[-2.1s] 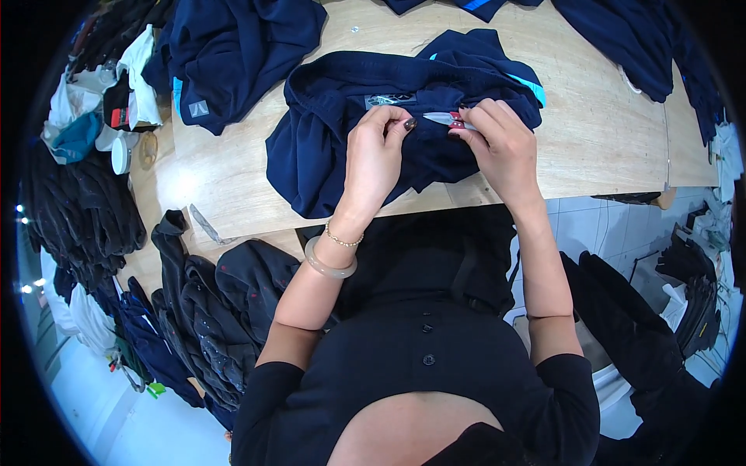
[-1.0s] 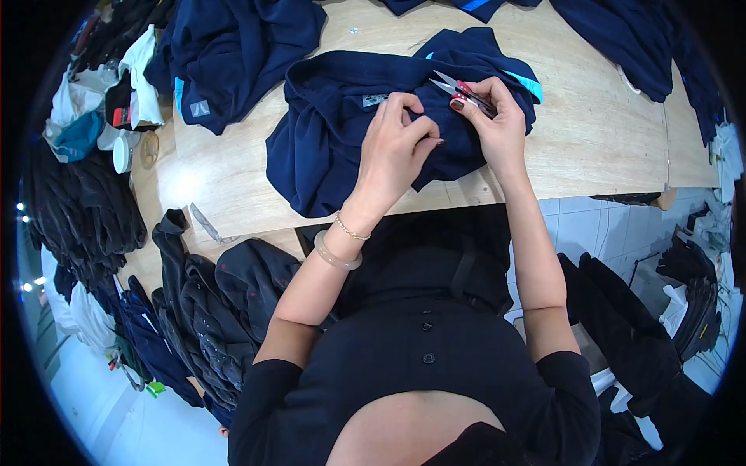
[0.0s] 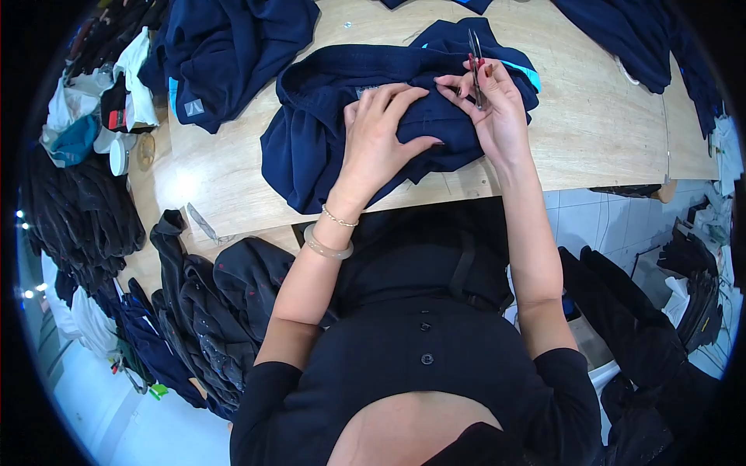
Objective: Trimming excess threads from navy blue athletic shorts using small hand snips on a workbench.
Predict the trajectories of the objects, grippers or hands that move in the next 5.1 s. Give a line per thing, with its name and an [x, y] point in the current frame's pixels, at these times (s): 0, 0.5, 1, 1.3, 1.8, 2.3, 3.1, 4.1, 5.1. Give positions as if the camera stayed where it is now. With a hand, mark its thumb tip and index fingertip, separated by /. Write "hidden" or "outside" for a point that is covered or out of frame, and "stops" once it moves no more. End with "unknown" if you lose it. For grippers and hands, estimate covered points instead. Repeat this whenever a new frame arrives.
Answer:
small red thread snips: [476, 69] [473, 70] [474, 114] [462, 126] [461, 125] [463, 124] [477, 121] stops
left hand: [432, 141]/[424, 95] [419, 112]/[411, 104] [420, 126]/[412, 88] [415, 128]/[414, 92] unknown
right hand: [485, 65]/[467, 66] [478, 70]/[466, 68] [469, 123]/[481, 114] [460, 135]/[474, 124] [458, 136]/[471, 124] [461, 135]/[472, 122] [469, 130]/[482, 124] stops

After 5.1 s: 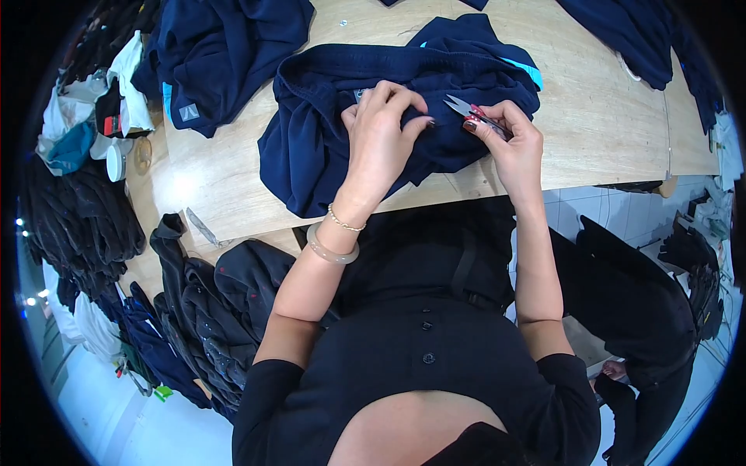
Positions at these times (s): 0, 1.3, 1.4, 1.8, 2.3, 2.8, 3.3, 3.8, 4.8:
small red thread snips: [477, 115] [462, 120] [465, 119] [464, 120] [463, 117] [456, 115] [454, 115] [449, 115] [422, 97]
left hand: [420, 115]/[418, 99] [410, 101]/[409, 100] [410, 104]/[410, 98] [412, 105]/[412, 101] [415, 98]/[416, 100] [413, 98]/[415, 99] [412, 98]/[413, 99] [412, 98]/[414, 100] [415, 167]/[415, 185]
right hand: [471, 123]/[483, 122] [466, 128]/[476, 120] [468, 127]/[478, 118] [469, 126]/[476, 118] [466, 123]/[473, 115] [459, 122]/[467, 115] [456, 122]/[466, 114] [453, 121]/[463, 113] [429, 96]/[431, 84]

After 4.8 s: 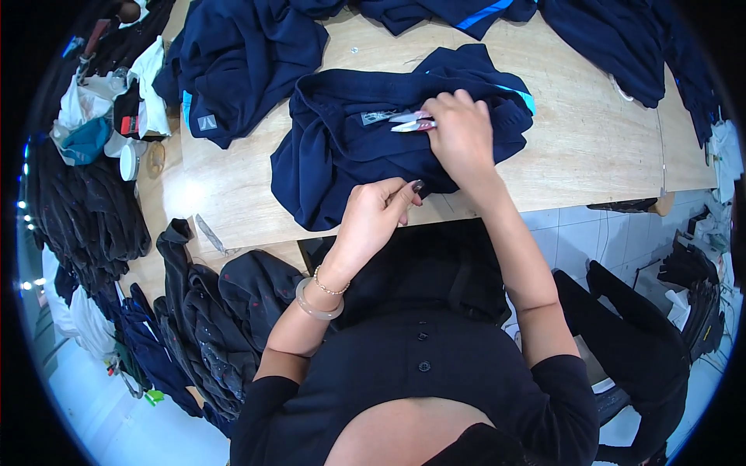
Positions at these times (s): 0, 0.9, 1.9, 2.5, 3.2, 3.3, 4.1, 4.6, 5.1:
small red thread snips: [422, 122] [534, 113] [450, 146] [449, 146] [448, 147] [448, 147] [444, 141] [473, 132] [467, 148]
left hand: [414, 187]/[414, 204] [316, 103]/[308, 118] [405, 152]/[417, 152] [404, 153]/[417, 152] [403, 154]/[416, 151] [404, 153]/[416, 151] [412, 160]/[423, 159] [405, 138]/[405, 136] [402, 144]/[405, 136]
right hand: [428, 121]/[430, 110] [512, 101]/[528, 124] [450, 155]/[450, 135] [448, 155]/[447, 134] [449, 156]/[448, 136] [448, 156]/[447, 135] [446, 149]/[444, 128] [466, 139]/[471, 120] [465, 155]/[479, 151]

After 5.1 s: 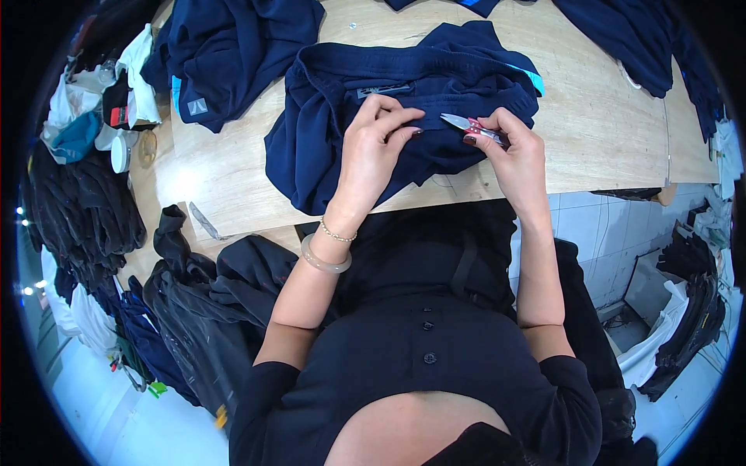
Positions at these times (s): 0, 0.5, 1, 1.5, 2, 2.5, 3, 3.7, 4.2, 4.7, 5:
navy blue athletic shorts: [400, 118] [400, 119] [406, 114] [401, 114] [400, 120] [398, 121] [402, 120] [400, 118] [411, 118] [415, 119] [418, 118]
small red thread snips: [474, 128] [449, 129] [558, 105] [547, 81] [545, 95] [579, 88] [463, 101] [445, 101] [595, 81] [597, 114] [583, 140]
left hand: [406, 123]/[409, 114] [406, 117]/[409, 113] [307, 88]/[320, 100] [272, 87]/[282, 80] [267, 129]/[275, 130] [407, 123]/[392, 107] [402, 104]/[398, 96] [395, 96]/[397, 81] [460, 163]/[460, 160] [496, 110]/[497, 109] [499, 114]/[504, 118]
right hand: [473, 136]/[487, 132] [451, 135]/[465, 129] [547, 105]/[547, 94] [525, 86]/[523, 86] [539, 92]/[532, 90] [557, 81]/[552, 84] [458, 111]/[471, 94] [441, 108]/[456, 99] [592, 82]/[584, 75] [596, 113]/[583, 107] [595, 132]/[572, 129]

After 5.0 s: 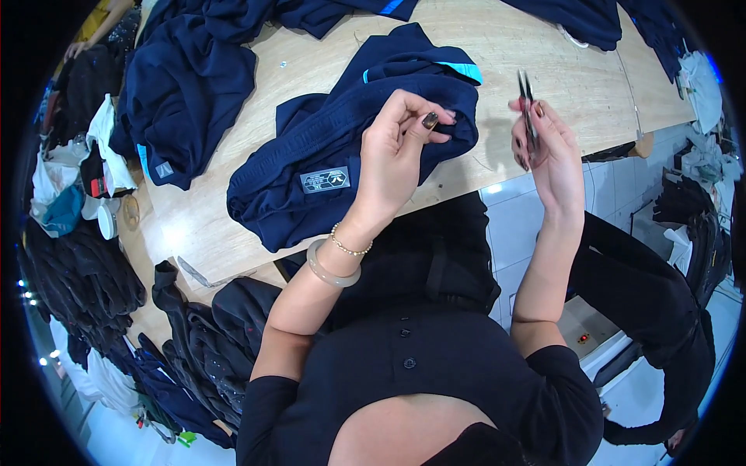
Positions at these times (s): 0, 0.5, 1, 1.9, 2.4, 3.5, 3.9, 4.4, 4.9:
navy blue athletic shorts: [354, 140] [355, 140] [353, 141] [351, 142] [348, 137] [343, 143] stops
small red thread snips: [528, 116] [485, 150] [484, 149] [539, 109] [471, 75] [498, 84] [426, 105] [384, 123] [382, 103]
left hand: [431, 115]/[436, 118] [432, 125]/[434, 129] [434, 128]/[437, 132] [448, 219]/[449, 213] [324, 94]/[334, 78] [373, 137]/[373, 130] [335, 116]/[344, 116] [317, 131]/[324, 129] [361, 150]/[351, 133]
right hand: [538, 105]/[515, 108] [485, 142]/[477, 161] [482, 138]/[475, 157] [542, 106]/[519, 108] [477, 68]/[459, 71] [467, 89]/[450, 87] [423, 115]/[429, 108] [366, 136]/[369, 119] [368, 119]/[363, 126]

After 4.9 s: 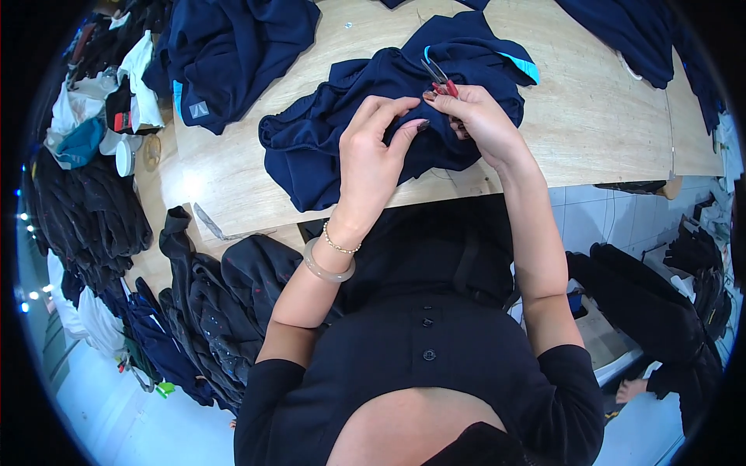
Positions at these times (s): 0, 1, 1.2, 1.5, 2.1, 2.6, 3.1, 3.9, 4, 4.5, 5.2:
navy blue athletic shorts: [394, 113] [394, 111] [395, 111] [394, 109] [392, 111] [393, 111] [394, 112] [386, 116] [385, 118] [375, 123] [376, 119]
small red thread snips: [444, 85] [463, 91] [434, 82] [425, 81] [465, 115] [451, 122] [451, 122] [502, 82] [488, 86] [425, 96] [362, 83]
left hand: [418, 126]/[411, 107] [396, 106]/[397, 101] [402, 105]/[402, 100] [403, 108]/[404, 102] [392, 94]/[396, 97] [403, 103]/[401, 101] [402, 103]/[400, 101] [410, 218]/[396, 213] [350, 189]/[333, 188] [272, 187]/[273, 185] [272, 132]/[272, 124]
right hand: [428, 97]/[420, 104] [455, 97]/[452, 89] [420, 94]/[420, 94] [412, 100]/[415, 108] [459, 110]/[468, 113] [443, 122]/[459, 123] [440, 123]/[458, 124] [475, 93]/[483, 87] [458, 100]/[466, 92] [399, 112]/[404, 104] [341, 98]/[350, 100]

